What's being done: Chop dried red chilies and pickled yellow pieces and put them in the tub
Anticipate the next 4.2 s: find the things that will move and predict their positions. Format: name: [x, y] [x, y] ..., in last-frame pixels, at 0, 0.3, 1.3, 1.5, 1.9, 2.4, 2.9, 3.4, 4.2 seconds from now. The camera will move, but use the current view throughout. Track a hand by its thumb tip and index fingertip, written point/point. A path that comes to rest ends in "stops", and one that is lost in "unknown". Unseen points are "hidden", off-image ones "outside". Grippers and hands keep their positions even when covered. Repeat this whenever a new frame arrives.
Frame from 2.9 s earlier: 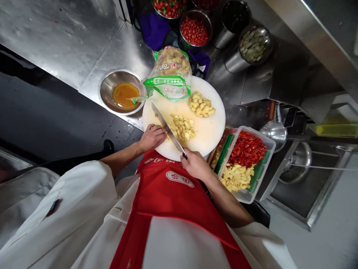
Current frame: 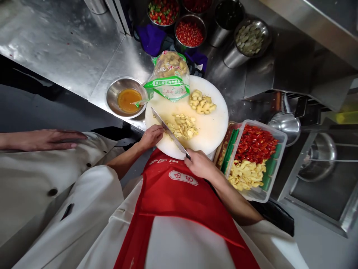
steel cleaver with black handle: [169, 132] [169, 132] [184, 130] [189, 134] [194, 129] [199, 133] [185, 148] [211, 150] [202, 153]
pile of sliced yellow ginger: [183, 126] [183, 126] [183, 126] [183, 126] [183, 126] [183, 126] [182, 123] [175, 125] [178, 117]
left hand: [163, 133]/[165, 133] [162, 134]/[165, 134] [166, 124]/[169, 122] [170, 117]/[172, 115] [188, 140]/[186, 133] [166, 122]/[166, 122] [192, 138]/[193, 124] [180, 118]/[180, 111] [188, 123]/[186, 116]
right hand: [186, 158]/[184, 159] [184, 157]/[183, 159] [193, 159]/[194, 158] [197, 163]/[199, 162] [197, 158]/[200, 158] [207, 172]/[200, 151] [202, 175]/[188, 163] [223, 186]/[217, 168] [220, 187]/[210, 170]

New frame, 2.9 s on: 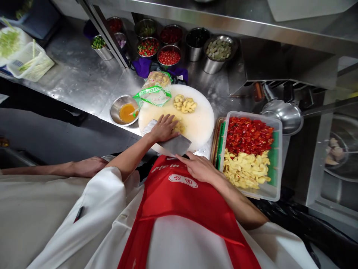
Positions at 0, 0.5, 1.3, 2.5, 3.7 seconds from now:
steel cleaver with black handle: [171, 142] [196, 142] [188, 146] [192, 148] [187, 145]
pile of sliced yellow ginger: [175, 126] [172, 130] [170, 121] [185, 136] [186, 122]
left hand: [179, 134]/[179, 122] [168, 119]/[168, 114] [174, 122]/[173, 117] [183, 135]/[183, 126] [192, 122]/[188, 113]
right hand: [189, 166]/[175, 156] [211, 175]/[205, 158] [209, 178]/[198, 161] [188, 166]/[193, 170] [179, 164]/[183, 166]

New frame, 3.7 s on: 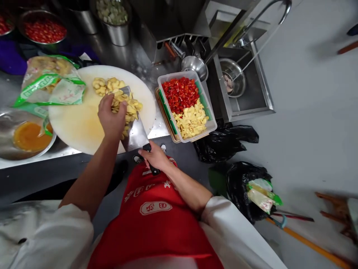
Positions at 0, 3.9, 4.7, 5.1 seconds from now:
steel cleaver with black handle: [135, 129] hidden [132, 104] [147, 108]
large pickled ginger piece: hidden hidden [72, 125] [87, 122]
medium pickled ginger piece: hidden hidden [59, 123] [76, 107]
left hand: [126, 103]/[116, 96] [114, 132]/[115, 125] [48, 118]/[51, 123] [71, 121]/[71, 120]

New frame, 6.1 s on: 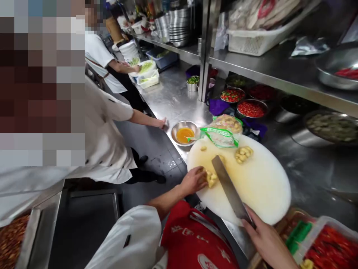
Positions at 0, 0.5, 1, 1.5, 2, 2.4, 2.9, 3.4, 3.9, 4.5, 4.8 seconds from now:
steel cleaver with black handle: [229, 188] [231, 187] [229, 191] [224, 182] [225, 185] [222, 182] [222, 181] [216, 174] [222, 184] [220, 185] [215, 177]
large pickled ginger piece: [210, 178] [216, 181] [217, 180] [217, 182] [216, 183] [216, 182] [216, 182] [214, 183] stops
left hand: [207, 185]/[207, 174] [215, 188]/[214, 182] [217, 188]/[216, 184] [217, 190]/[216, 183] [217, 190]/[216, 183] [215, 189]/[216, 183] [215, 189]/[216, 183] [215, 189]/[215, 184] stops
right hand: [242, 217]/[236, 204] [242, 223]/[240, 217] [254, 243]/[248, 236] [241, 221]/[238, 217] [238, 220]/[236, 217] [239, 222]/[239, 219] [235, 216]/[235, 212] [232, 211]/[231, 208] [233, 214]/[233, 214] [235, 224]/[234, 219] [230, 214]/[227, 207]

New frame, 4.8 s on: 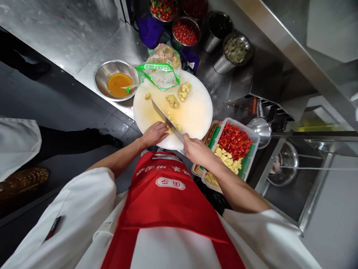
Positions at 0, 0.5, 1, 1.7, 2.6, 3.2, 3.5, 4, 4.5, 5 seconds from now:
steel cleaver with black handle: [168, 123] [166, 121] [170, 127] [166, 124] [167, 125] [169, 127] [171, 127] [174, 129] [165, 119] [173, 132]
left hand: [169, 134]/[169, 131] [169, 135]/[169, 133] [169, 134]/[168, 134] [167, 135]/[169, 134] [166, 135]/[168, 134] [166, 134]/[167, 134] [165, 133]/[167, 133] [164, 133]/[167, 133] [165, 134]/[167, 134] [149, 95]/[151, 91]
right hand: [184, 145]/[182, 142] [185, 145]/[182, 142] [184, 147]/[182, 144] [184, 147]/[182, 145] [184, 147]/[183, 144] [184, 147]/[183, 146] [187, 146]/[186, 145] [190, 149]/[189, 149] [178, 141]/[177, 140] [188, 152]/[186, 152]

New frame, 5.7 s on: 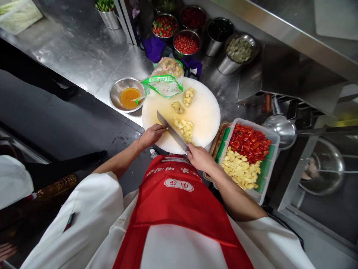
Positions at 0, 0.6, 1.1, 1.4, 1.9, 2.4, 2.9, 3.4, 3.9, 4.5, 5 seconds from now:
steel cleaver with black handle: [173, 132] [168, 128] [168, 127] [168, 126] [202, 121] [185, 129] [178, 127] [175, 125] [172, 122] [173, 125] [167, 119]
medium pickled ginger piece: [178, 107] [178, 107] [178, 107] [178, 107] [182, 105] [158, 120] [169, 131] stops
left hand: [162, 133]/[168, 132] [164, 133]/[168, 133] [164, 134]/[168, 133] [164, 134]/[167, 133] [181, 108]/[183, 103] [157, 117]/[156, 112] [170, 134]/[170, 131] stops
right hand: [189, 152]/[187, 151] [185, 149]/[184, 148] [182, 146]/[183, 147] [181, 145]/[182, 145] [206, 146]/[206, 147] [197, 149]/[196, 150] [190, 146]/[189, 145] [186, 147]/[184, 145] [184, 146]/[183, 144] [182, 145]/[182, 143] [181, 143]/[181, 141]

